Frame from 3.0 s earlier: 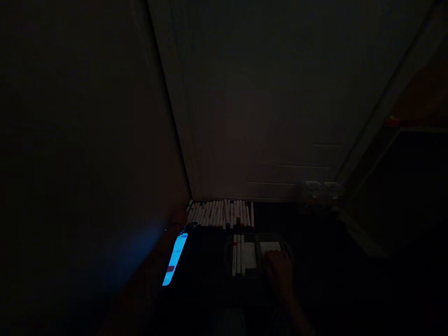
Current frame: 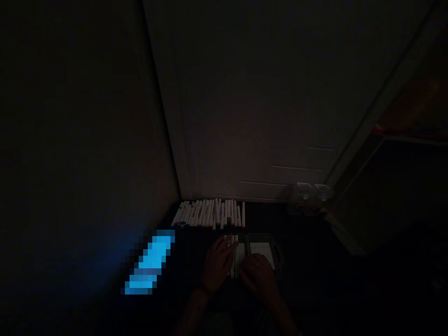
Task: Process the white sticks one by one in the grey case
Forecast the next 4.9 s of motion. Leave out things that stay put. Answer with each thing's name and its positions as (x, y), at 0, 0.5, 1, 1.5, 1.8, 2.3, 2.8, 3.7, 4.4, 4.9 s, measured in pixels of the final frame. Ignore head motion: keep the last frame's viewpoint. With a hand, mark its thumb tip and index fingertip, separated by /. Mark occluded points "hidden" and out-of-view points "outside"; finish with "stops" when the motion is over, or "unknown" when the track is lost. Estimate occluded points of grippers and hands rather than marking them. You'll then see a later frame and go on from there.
left hand: (233, 255)/(239, 242) (233, 255)/(238, 241) (233, 254)/(239, 241) (233, 253)/(239, 241) (233, 254)/(239, 241) (236, 268)/(238, 246) (234, 281)/(236, 253) (242, 282)/(243, 251) (241, 279)/(243, 253) (175, 215)/(176, 212)
right hand: (243, 272)/(240, 269) (242, 275)/(241, 280) (245, 277)/(241, 282) (245, 277)/(241, 281) (245, 277)/(240, 281) (248, 274)/(241, 271) (250, 272)/(242, 265) (251, 271)/(243, 265) (254, 266)/(248, 265) (254, 267)/(247, 267)

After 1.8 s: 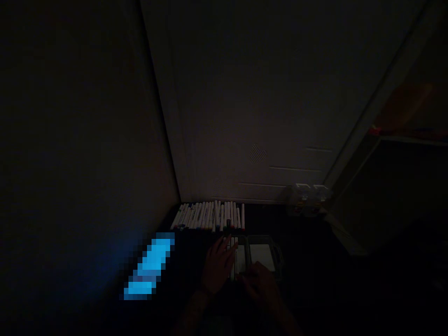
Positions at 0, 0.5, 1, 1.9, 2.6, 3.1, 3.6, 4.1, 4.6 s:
left hand: (233, 256)/(239, 243) (236, 271)/(238, 248) (234, 284)/(236, 255) (242, 285)/(242, 253) (241, 282)/(242, 255) (175, 218)/(175, 215) (176, 219)/(176, 218) stops
right hand: (245, 279)/(240, 284) (248, 276)/(241, 274) (250, 274)/(242, 267) (251, 273)/(243, 267) (254, 268)/(248, 267) stops

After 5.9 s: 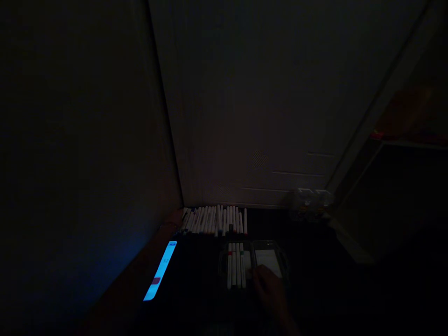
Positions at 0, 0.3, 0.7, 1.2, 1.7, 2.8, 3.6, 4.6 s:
white marker stick: hidden (182, 213) (189, 195) (248, 244) (262, 263) (258, 265) (257, 266) (260, 270)
right hand: (256, 274)/(251, 274) (256, 274)/(250, 274) (256, 274)/(251, 273) (259, 273)/(254, 262) (266, 270)/(262, 255) (263, 280)/(255, 258) (263, 278)/(254, 258) (261, 273)/(256, 270)

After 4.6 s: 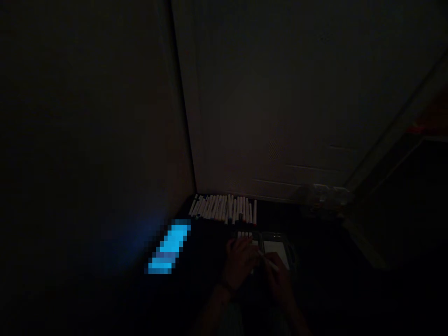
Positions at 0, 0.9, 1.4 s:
white marker stick: (267, 260) (266, 257) (260, 254)
left hand: (257, 259)/(261, 247) (256, 280)/(256, 250) (256, 280)/(257, 251)
right hand: (267, 263)/(263, 260) (269, 262)/(264, 257) (262, 265)/(259, 251)

